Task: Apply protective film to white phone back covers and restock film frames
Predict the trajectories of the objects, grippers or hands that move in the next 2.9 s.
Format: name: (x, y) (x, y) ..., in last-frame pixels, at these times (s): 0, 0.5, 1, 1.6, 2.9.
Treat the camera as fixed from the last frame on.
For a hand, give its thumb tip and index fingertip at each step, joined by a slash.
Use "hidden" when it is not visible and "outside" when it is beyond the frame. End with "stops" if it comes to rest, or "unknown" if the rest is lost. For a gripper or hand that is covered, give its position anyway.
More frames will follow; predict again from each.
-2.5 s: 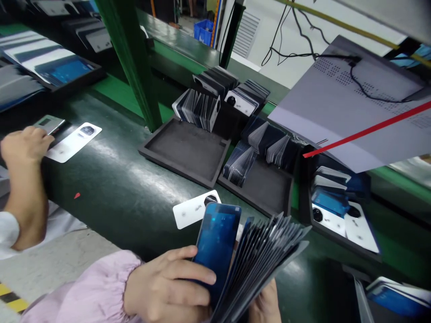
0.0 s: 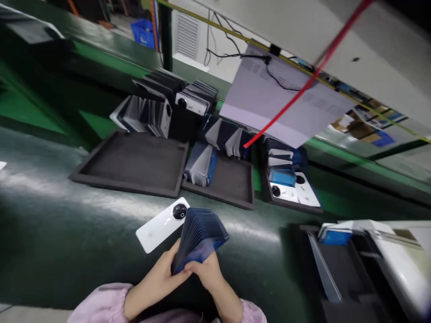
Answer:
stack of white phone back covers: (199, 239) (171, 257) (157, 250) (132, 216) (123, 224)
left hand: (193, 266)/(196, 243) (166, 294)/(179, 284) (155, 276)/(167, 245) (132, 224)/(126, 212) (157, 253)/(148, 236)
right hand: (183, 251)/(183, 238) (156, 302)/(161, 249) unknown

